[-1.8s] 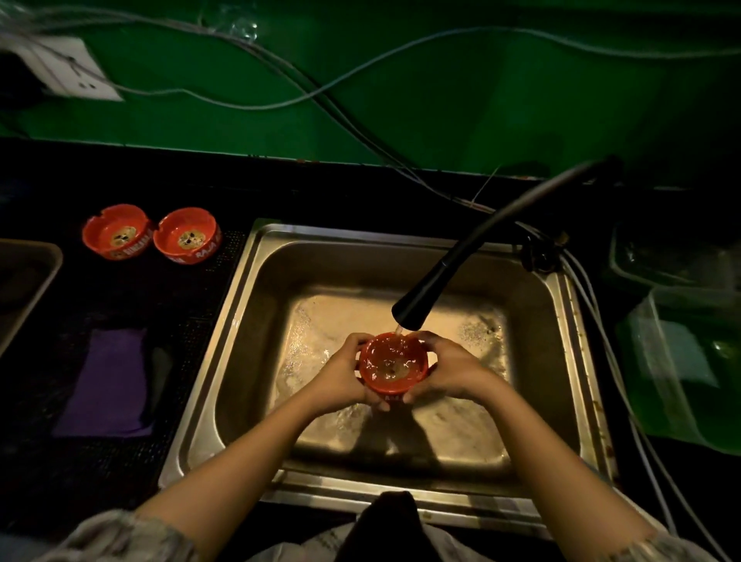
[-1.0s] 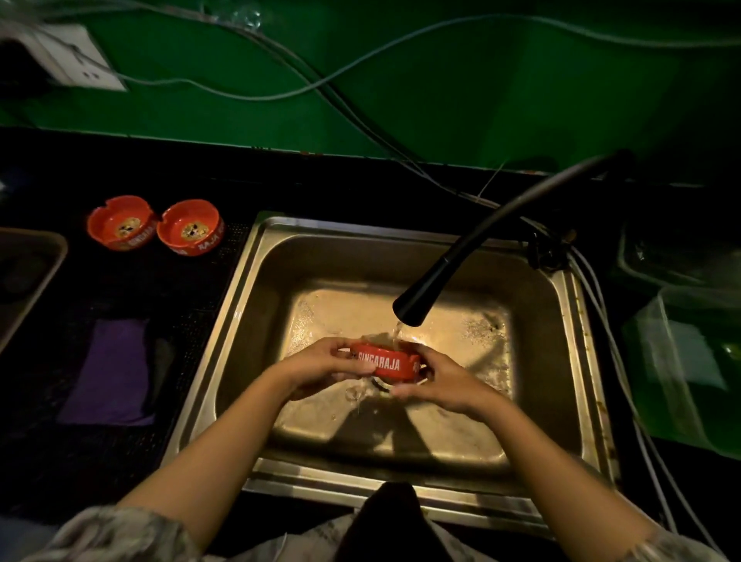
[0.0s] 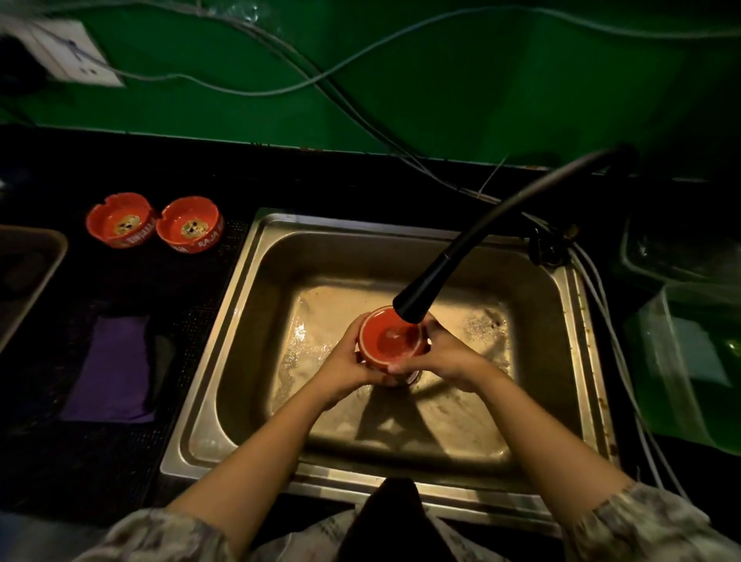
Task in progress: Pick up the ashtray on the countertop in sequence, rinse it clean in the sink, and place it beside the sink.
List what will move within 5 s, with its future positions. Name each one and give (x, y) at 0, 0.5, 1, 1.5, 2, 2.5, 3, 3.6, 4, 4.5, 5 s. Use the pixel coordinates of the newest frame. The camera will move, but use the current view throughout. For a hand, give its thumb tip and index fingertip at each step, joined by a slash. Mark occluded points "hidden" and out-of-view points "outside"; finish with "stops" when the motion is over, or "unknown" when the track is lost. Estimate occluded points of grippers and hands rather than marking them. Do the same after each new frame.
red ashtray: (390, 337) (385, 341) (388, 331) (379, 344) (392, 339) (377, 350) (362, 369) (269, 371) (145, 359) (96, 283) (94, 278)
left hand: (396, 387)/(382, 317) (382, 384)/(377, 316) (391, 371)/(377, 305) (371, 385)/(370, 315) (395, 381)/(377, 314) (377, 404)/(360, 325) (356, 416)/(349, 330) (262, 430)/(254, 325) (89, 329)/(160, 373) (67, 290)/(75, 291) (119, 284)/(114, 254)
right hand: (388, 370)/(400, 315) (383, 387)/(398, 326) (381, 372)/(402, 309) (375, 392)/(390, 329) (386, 381)/(406, 314) (378, 401)/(387, 329) (345, 424)/(380, 343) (265, 431)/(275, 337) (143, 344)/(153, 326) (89, 277)/(101, 287) (147, 291)/(154, 253)

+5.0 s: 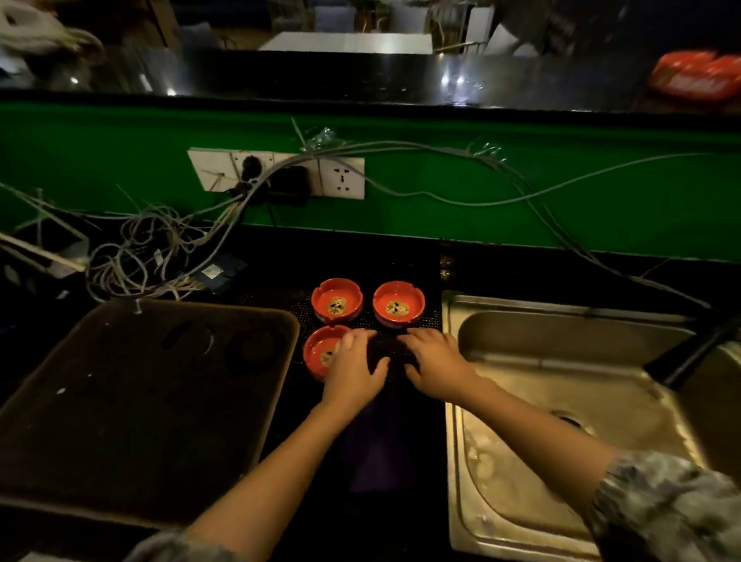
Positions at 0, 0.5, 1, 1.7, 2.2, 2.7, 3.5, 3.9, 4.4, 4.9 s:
red ashtray: (697, 74) (697, 74) (697, 74) (693, 74) outside (671, 386) (628, 411) (618, 391) (606, 413) (624, 398)
left hand: (385, 358)/(372, 331) (624, 287)/(625, 237) outside outside/(643, 66) outside outside/(644, 344) (631, 445)/(597, 378) (627, 425)/(607, 357) (606, 449)/(585, 392) (642, 439)/(620, 368)
right hand: (405, 364)/(400, 330) (683, 263)/(695, 229) outside outside outside (720, 379)/(684, 369) (645, 446)/(642, 395) (615, 426)/(636, 376) (629, 443)/(620, 397) (626, 436)/(637, 379)

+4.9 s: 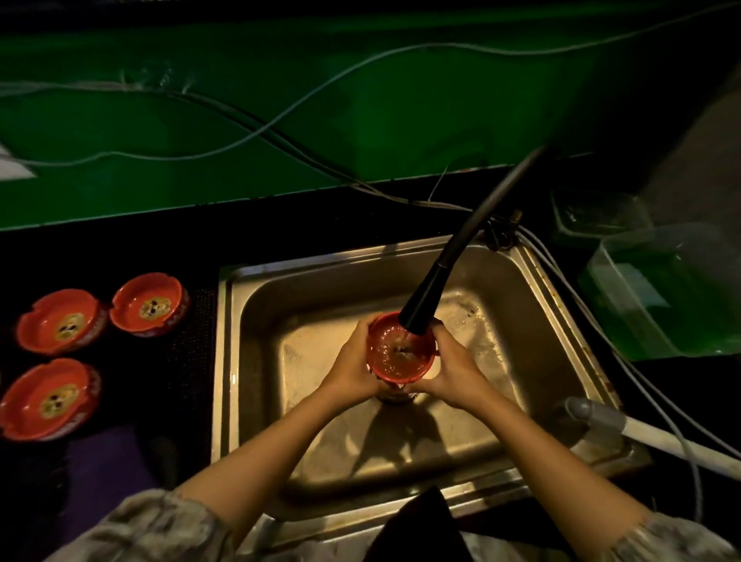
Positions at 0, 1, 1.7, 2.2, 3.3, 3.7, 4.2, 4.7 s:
red ashtray: (401, 346) (411, 358) (387, 364) (409, 350) (399, 374) (399, 357) stops
left hand: (410, 388)/(390, 317) (421, 407)/(397, 331) (382, 408)/(372, 333) (419, 386)/(398, 315) (386, 342)/(401, 354) (402, 407)/(384, 334) (403, 394)/(389, 321) (410, 402)/(385, 330)
right hand: (397, 389)/(414, 321) (414, 398)/(421, 324) (393, 408)/(400, 344) (409, 395)/(422, 322) (407, 364)/(408, 355) (402, 394)/(403, 341) (404, 403)/(408, 334) (408, 396)/(408, 328)

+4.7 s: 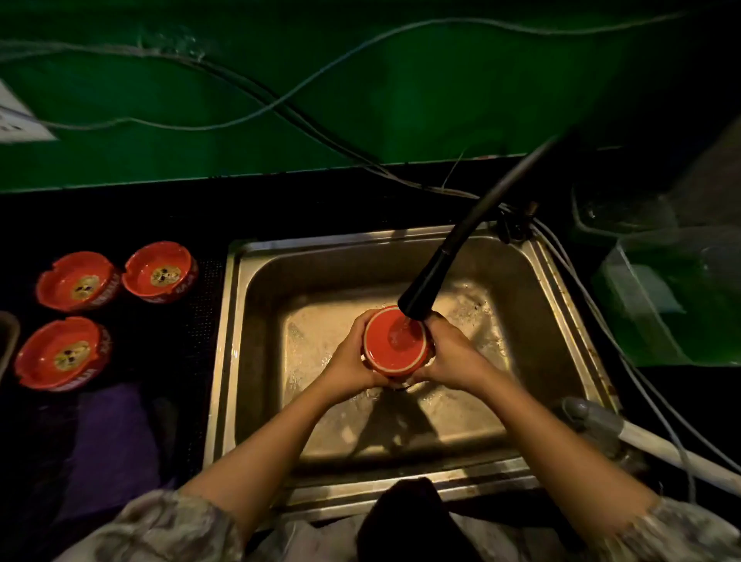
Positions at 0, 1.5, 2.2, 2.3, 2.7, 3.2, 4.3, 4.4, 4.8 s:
red ashtray: (397, 342) (297, 394) (141, 342) (144, 341) (138, 348) hidden hidden hidden hidden
purple cloth: (110, 448) (110, 448) (109, 450) (113, 464) (113, 485) (120, 496) stops
left hand: (404, 387)/(385, 315) (214, 418)/(179, 403) (129, 490)/(143, 472) (134, 516)/(146, 500) (162, 543)/(155, 509) (276, 214)/(281, 187) outside outside outside
right hand: (403, 381)/(408, 314) (307, 384)/(316, 374) (169, 336)/(196, 326) (176, 336)/(198, 328) (167, 334)/(205, 319) (318, 202)/(323, 180) outside outside outside

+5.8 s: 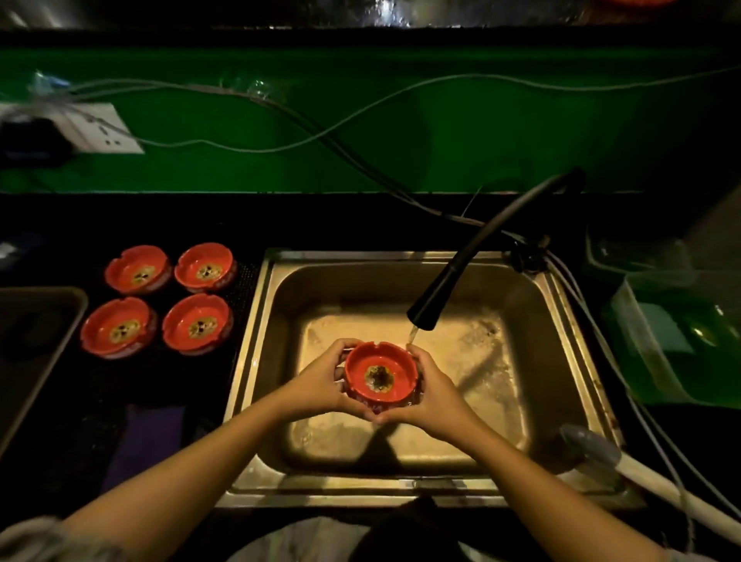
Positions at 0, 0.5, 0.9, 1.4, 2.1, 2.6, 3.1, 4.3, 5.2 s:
red ashtray: (381, 373) (423, 332) (392, 331) (419, 348) (388, 349) (419, 334) (393, 341) (403, 358) (410, 340)
left hand: (373, 420)/(368, 347) (423, 373)/(409, 314) (383, 373)/(376, 309) (419, 400)/(399, 339) (381, 395)/(371, 332) (430, 379)/(400, 320) (388, 386)/(374, 321) (398, 354)/(398, 368) (418, 389)/(392, 331)
right hand: (372, 422)/(396, 348) (412, 373)/(437, 311) (381, 379)/(406, 328) (420, 389)/(428, 331) (388, 400)/(401, 341) (418, 376)/(430, 323) (390, 391)/(403, 334) (398, 377)/(409, 348) (404, 379)/(416, 328)

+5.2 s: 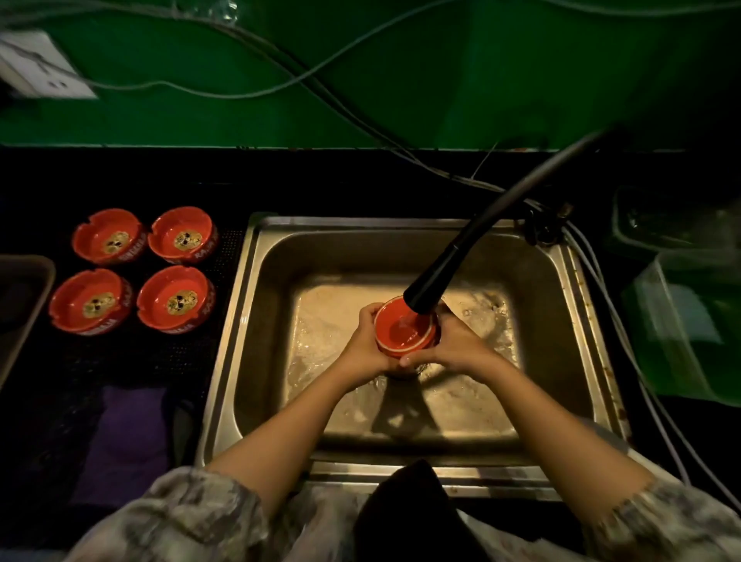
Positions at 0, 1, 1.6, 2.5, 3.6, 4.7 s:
red ashtray: (405, 327) (390, 337) (392, 334) (350, 359) (52, 388) hidden
left hand: (413, 373)/(387, 309) (397, 386)/(374, 315) (401, 369)/(377, 297) (342, 406)/(337, 309) (98, 391)/(10, 373) outside
right hand: (398, 365)/(413, 307) (395, 379)/(397, 317) (385, 371)/(407, 311) (337, 413)/(360, 327) (179, 398)/(191, 354) outside

